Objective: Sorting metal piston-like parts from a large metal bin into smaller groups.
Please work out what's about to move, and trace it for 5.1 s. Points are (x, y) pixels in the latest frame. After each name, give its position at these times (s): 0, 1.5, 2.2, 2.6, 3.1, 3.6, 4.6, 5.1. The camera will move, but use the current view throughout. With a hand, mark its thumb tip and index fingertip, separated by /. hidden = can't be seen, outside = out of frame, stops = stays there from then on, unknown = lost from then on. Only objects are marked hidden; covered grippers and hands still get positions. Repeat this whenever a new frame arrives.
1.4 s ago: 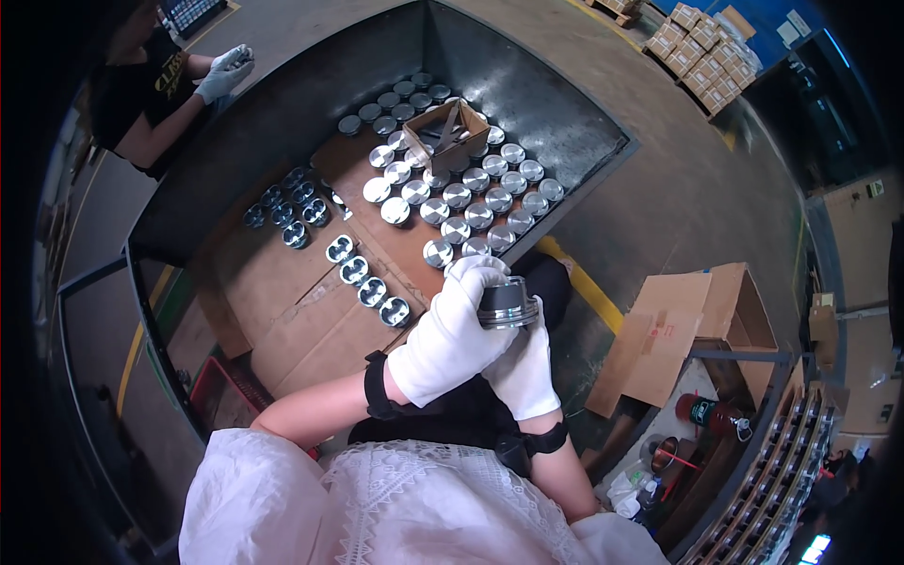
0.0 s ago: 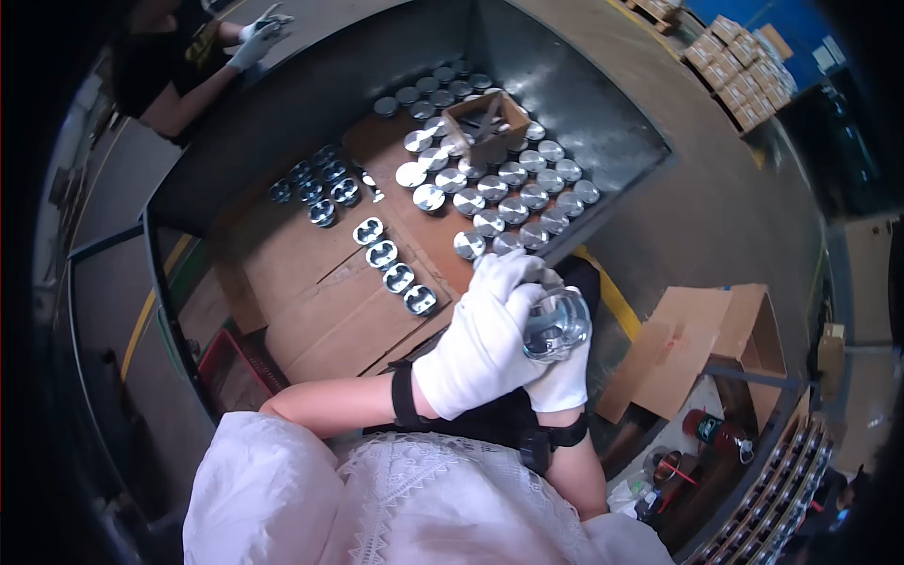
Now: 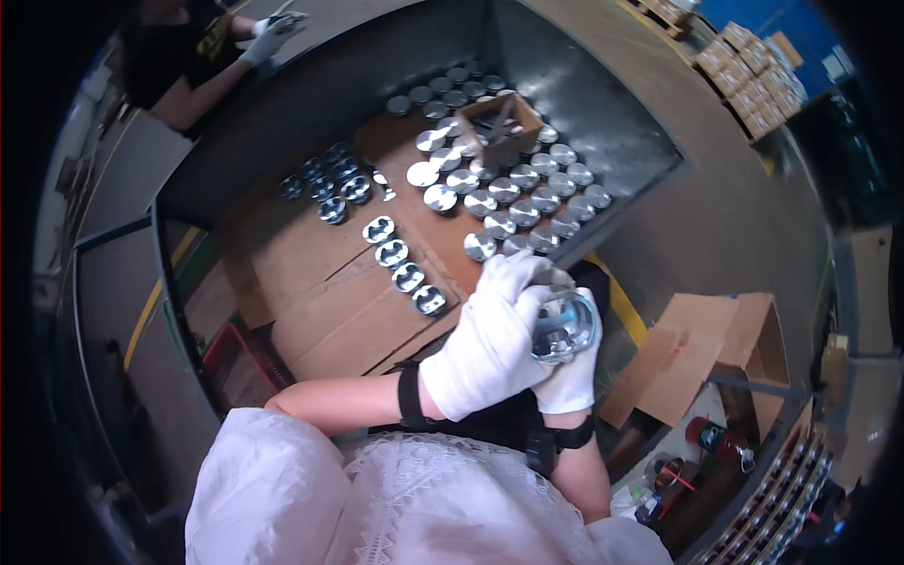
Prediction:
silver metal piston: (561, 326) (406, 318) stops
silver metal piston: (480, 246) (489, 252) (472, 281) (518, 281) (539, 294) (526, 284) (542, 294) (415, 246)
left hand: (553, 337)/(552, 287) (483, 274)/(477, 245) (464, 291)/(481, 240) (498, 307)/(488, 290) (534, 317)/(527, 278) (524, 298)/(517, 264) (540, 321)/(521, 267) (427, 265)/(415, 242)
right hand: (586, 297)/(558, 280) (495, 294)/(502, 274) (478, 294)/(501, 251) (530, 297)/(547, 268) (572, 291)/(536, 272) (568, 288)/(531, 271) (573, 291)/(540, 269) (513, 273)/(506, 251)

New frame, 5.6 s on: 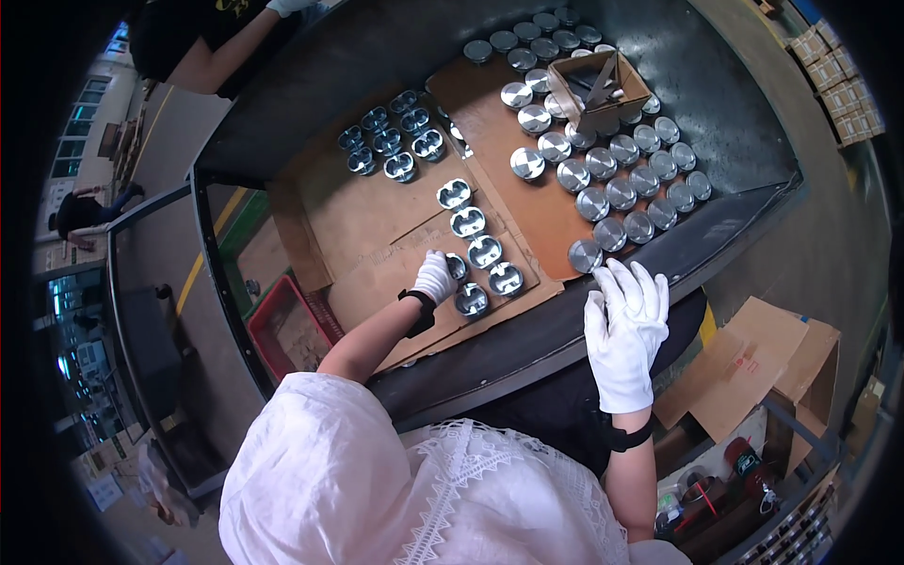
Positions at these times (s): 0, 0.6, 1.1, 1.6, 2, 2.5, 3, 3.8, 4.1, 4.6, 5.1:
silver metal piston: (585, 256) (590, 254) (566, 260) (663, 397) (670, 426) (676, 389) (652, 405) (683, 361) (672, 384) (648, 352) (663, 343)
left hand: (463, 278)/(445, 258) (581, 262)/(580, 242) (559, 267)/(552, 213) (601, 362)/(631, 267) (639, 342)/(635, 302) (632, 333)/(633, 324) (644, 321)/(629, 303) (650, 355)/(633, 293) (653, 363)/(657, 325) (636, 338)/(638, 300) (617, 332)/(629, 296)
right hand: (597, 299)/(605, 272) (599, 302)/(604, 275) (592, 297)/(606, 265) (641, 342)/(670, 288) (660, 357)/(679, 306) (698, 332)/(675, 301) (651, 349)/(651, 310) (680, 339)/(675, 306) (678, 342)/(645, 306) (669, 333)/(646, 300) (626, 334)/(679, 300)

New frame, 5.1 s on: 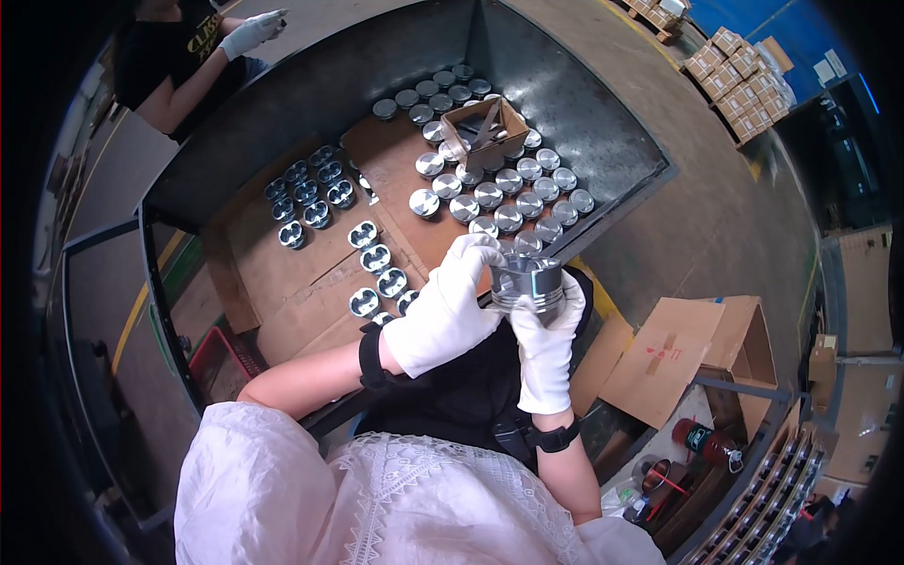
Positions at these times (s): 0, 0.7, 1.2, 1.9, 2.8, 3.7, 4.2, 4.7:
silver metal piston: (527, 284) (499, 297) (329, 251) (350, 270) stops
silver metal piston: (424, 202) (424, 202) (424, 202) (424, 202) (462, 257) (545, 297) (531, 286) (541, 282)
left hand: (498, 300)/(496, 261) (503, 321)/(492, 263) (344, 261)/(333, 253) (376, 276)/(360, 252) (458, 269)/(468, 223) (540, 316)/(544, 273) (531, 303)/(524, 263) (507, 298)/(511, 258)
right hand: (508, 302)/(551, 271) (532, 277)/(497, 256) (497, 266)/(495, 246) (488, 274)/(491, 255) (478, 269)/(496, 237) (575, 296)/(541, 276) (570, 290)/(529, 271) (501, 304)/(568, 274)

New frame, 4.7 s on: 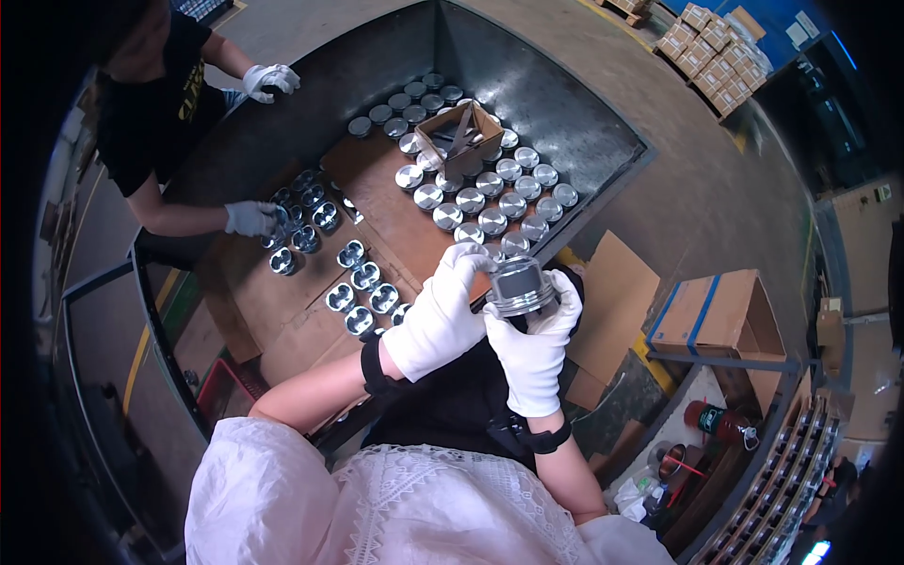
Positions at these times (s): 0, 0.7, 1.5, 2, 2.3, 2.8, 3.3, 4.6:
silver metal piston: (518, 285) (495, 308) (319, 246) (321, 251) stops
silver metal piston: (428, 196) (428, 196) (428, 196) (428, 196) (428, 196) (430, 197) (407, 229) (493, 301)
left hand: (491, 304)/(490, 264) (498, 324)/(486, 275) (341, 240)/(331, 225) (340, 246)/(328, 231) (340, 248)/(329, 234) (425, 208)/(423, 187) (408, 247)/(405, 202) (498, 312)/(483, 276)
right hand: (487, 310)/(550, 273) (533, 284)/(502, 261) (453, 283)/(456, 270) (450, 287)/(452, 273) (451, 287)/(453, 275) (446, 289)/(449, 276) (443, 284)/(451, 264) (537, 293)/(494, 281)

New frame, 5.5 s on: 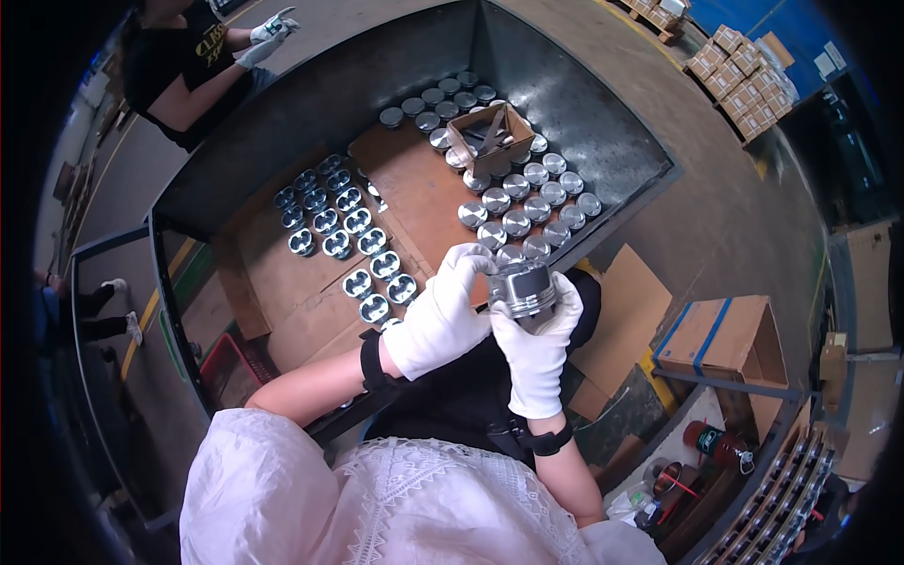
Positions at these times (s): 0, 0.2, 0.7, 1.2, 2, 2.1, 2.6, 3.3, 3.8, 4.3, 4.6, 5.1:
silver metal piston: (521, 288) (515, 289) (430, 307) (296, 273) (327, 241) (327, 240) (333, 244) (344, 245) (331, 248) stops
left hand: (490, 305)/(490, 271) (479, 305)/(485, 270) (490, 320)/(479, 275) (331, 285)/(315, 274) (351, 265)/(346, 251) (348, 264)/(344, 250) (350, 267)/(345, 251) (351, 276)/(342, 266) (391, 315)/(383, 311) (472, 231)/(476, 213) (453, 201)/(453, 193) (421, 206)/(428, 203)
right hand: (490, 307)/(549, 275) (480, 312)/(542, 282) (537, 276)/(499, 260) (472, 287)/(471, 271) (476, 291)/(472, 278) (474, 291)/(470, 277) (472, 292)/(470, 279) (471, 296)/(468, 279) (468, 292)/(466, 279) (468, 292)/(475, 284) (452, 290)/(467, 285) (441, 289)/(452, 269)

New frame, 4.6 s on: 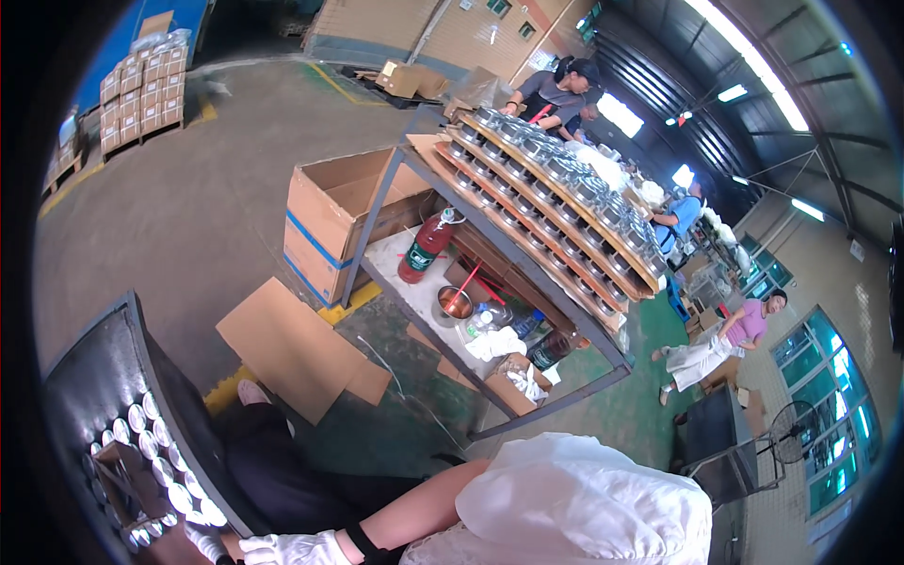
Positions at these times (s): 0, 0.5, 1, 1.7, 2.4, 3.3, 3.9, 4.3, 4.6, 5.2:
silver metal piston: hidden hidden hidden outside (253, 561) (258, 558) (278, 556) (272, 559) outside (268, 554)
left hand: (195, 519)/(187, 518) (208, 549)/(203, 543) outside outside outside outside outside outside outside outside
right hand: outside outside outside outside outside/(248, 550) (263, 533)/(276, 556) (260, 532)/(263, 562) (260, 538)/(254, 545) (260, 542)/outside outside/(245, 546)

